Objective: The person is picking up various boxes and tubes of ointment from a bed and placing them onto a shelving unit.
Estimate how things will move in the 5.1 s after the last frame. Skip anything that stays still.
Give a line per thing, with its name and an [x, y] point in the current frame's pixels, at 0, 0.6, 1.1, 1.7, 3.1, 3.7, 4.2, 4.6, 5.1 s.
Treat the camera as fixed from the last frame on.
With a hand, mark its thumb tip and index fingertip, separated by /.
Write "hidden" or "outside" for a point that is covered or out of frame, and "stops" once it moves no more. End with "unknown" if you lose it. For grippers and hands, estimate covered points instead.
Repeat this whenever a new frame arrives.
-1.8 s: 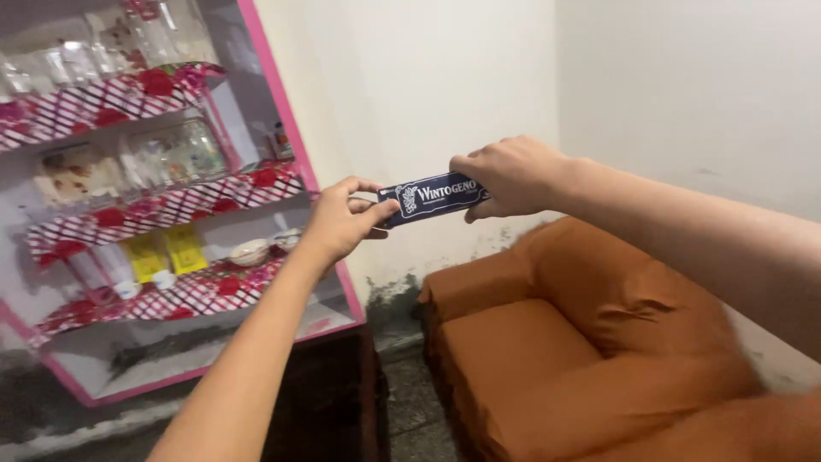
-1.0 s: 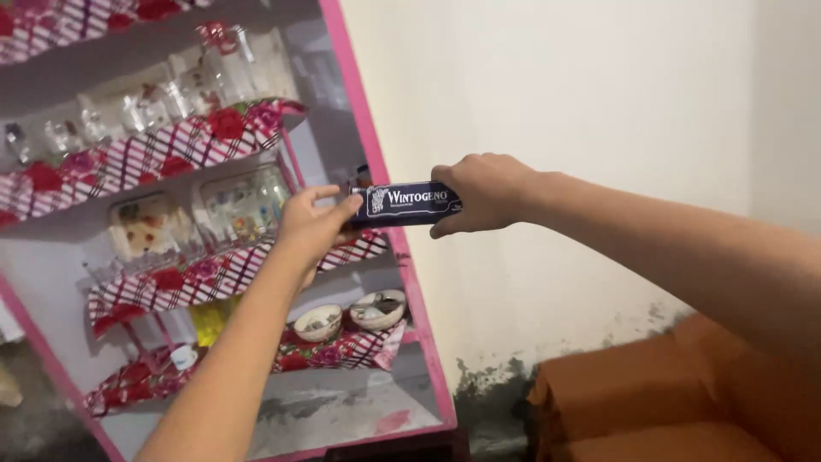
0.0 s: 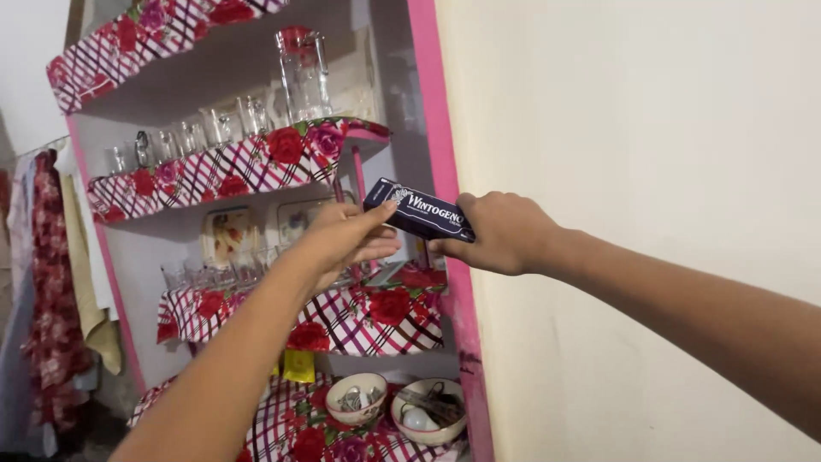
dark blue Wintogeno box: [419, 213] [391, 229] [420, 242] [446, 247] [452, 249] [459, 259] hidden hidden hidden
left hand: [392, 205]/[386, 224] [393, 215]/[383, 206] [433, 240]/[435, 227] [457, 241]/[454, 230] [456, 261]/[450, 250] [460, 272]/[462, 266] [457, 266]/[456, 265] [459, 267]/[452, 260] [412, 255]/[413, 252]
right hand: [431, 251]/[476, 228] [426, 237]/[445, 214] [441, 214]/[437, 210] [449, 217]/[452, 218] [446, 228]/[446, 224] [448, 235]/[445, 230] [445, 236]/[443, 230] [451, 239]/[448, 229] [426, 236]/[424, 232]

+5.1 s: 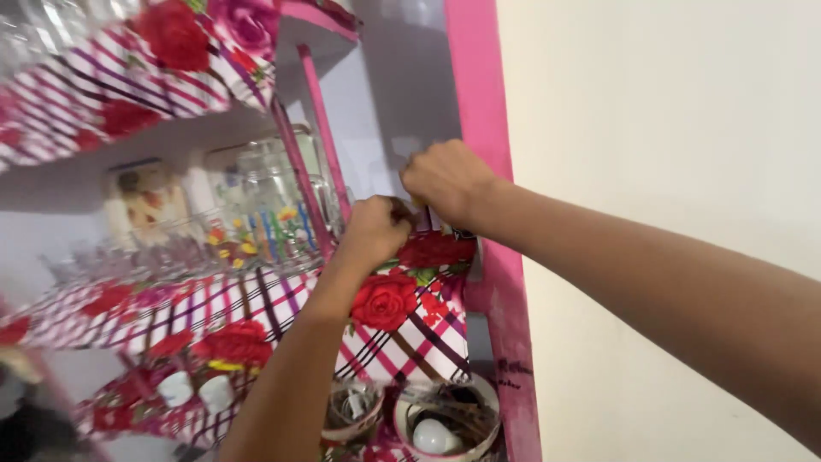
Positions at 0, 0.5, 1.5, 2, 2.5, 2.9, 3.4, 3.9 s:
left hand: [408, 221]/[407, 216] [296, 301]/[298, 296] unknown
right hand: [429, 193]/[426, 189] [352, 301]/[354, 303] unknown

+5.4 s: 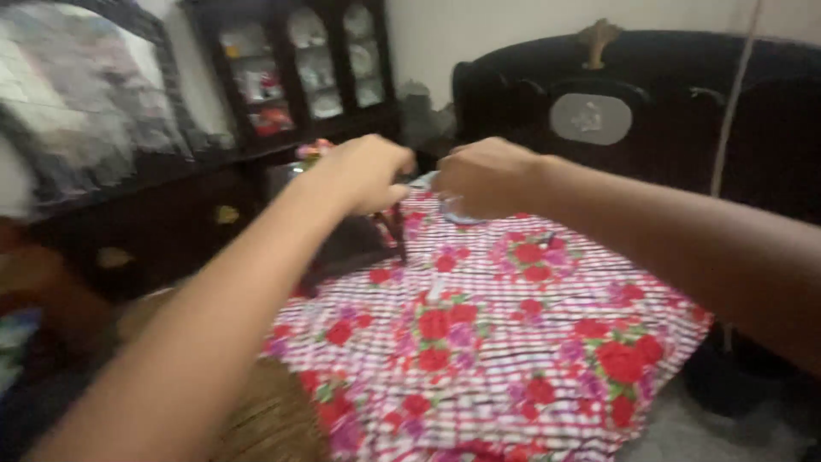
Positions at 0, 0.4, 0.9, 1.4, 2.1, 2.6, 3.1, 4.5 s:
small red and white ointment box: [436, 289] [436, 289] [436, 289] [436, 289] [437, 288] [435, 292] [432, 294] [198, 278]
left hand: [399, 195]/[404, 170] [383, 201]/[382, 198] [412, 287]/[414, 286] [440, 329]/[431, 322] [440, 321]/[431, 315] [433, 319]/[429, 312] [423, 327]/[428, 321] [204, 320]/[179, 293]
right hand: [454, 207]/[452, 199] [413, 207]/[412, 205] [431, 282]/[433, 281] [440, 312]/[435, 311] [442, 306]/[448, 306] [444, 313]/[440, 308] [454, 326]/[440, 320] [222, 282]/[202, 277]

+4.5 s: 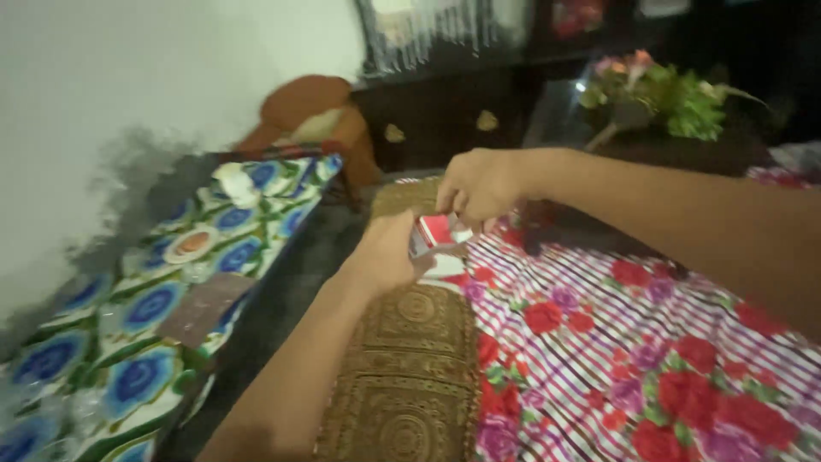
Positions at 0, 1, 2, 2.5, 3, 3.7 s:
small red and white ointment box: [437, 235] outside hidden hidden hidden hidden
left hand: [430, 261]/[421, 221] [73, 380]/[32, 295] unknown
right hand: [462, 229]/[447, 211] [57, 307]/[75, 296] unknown

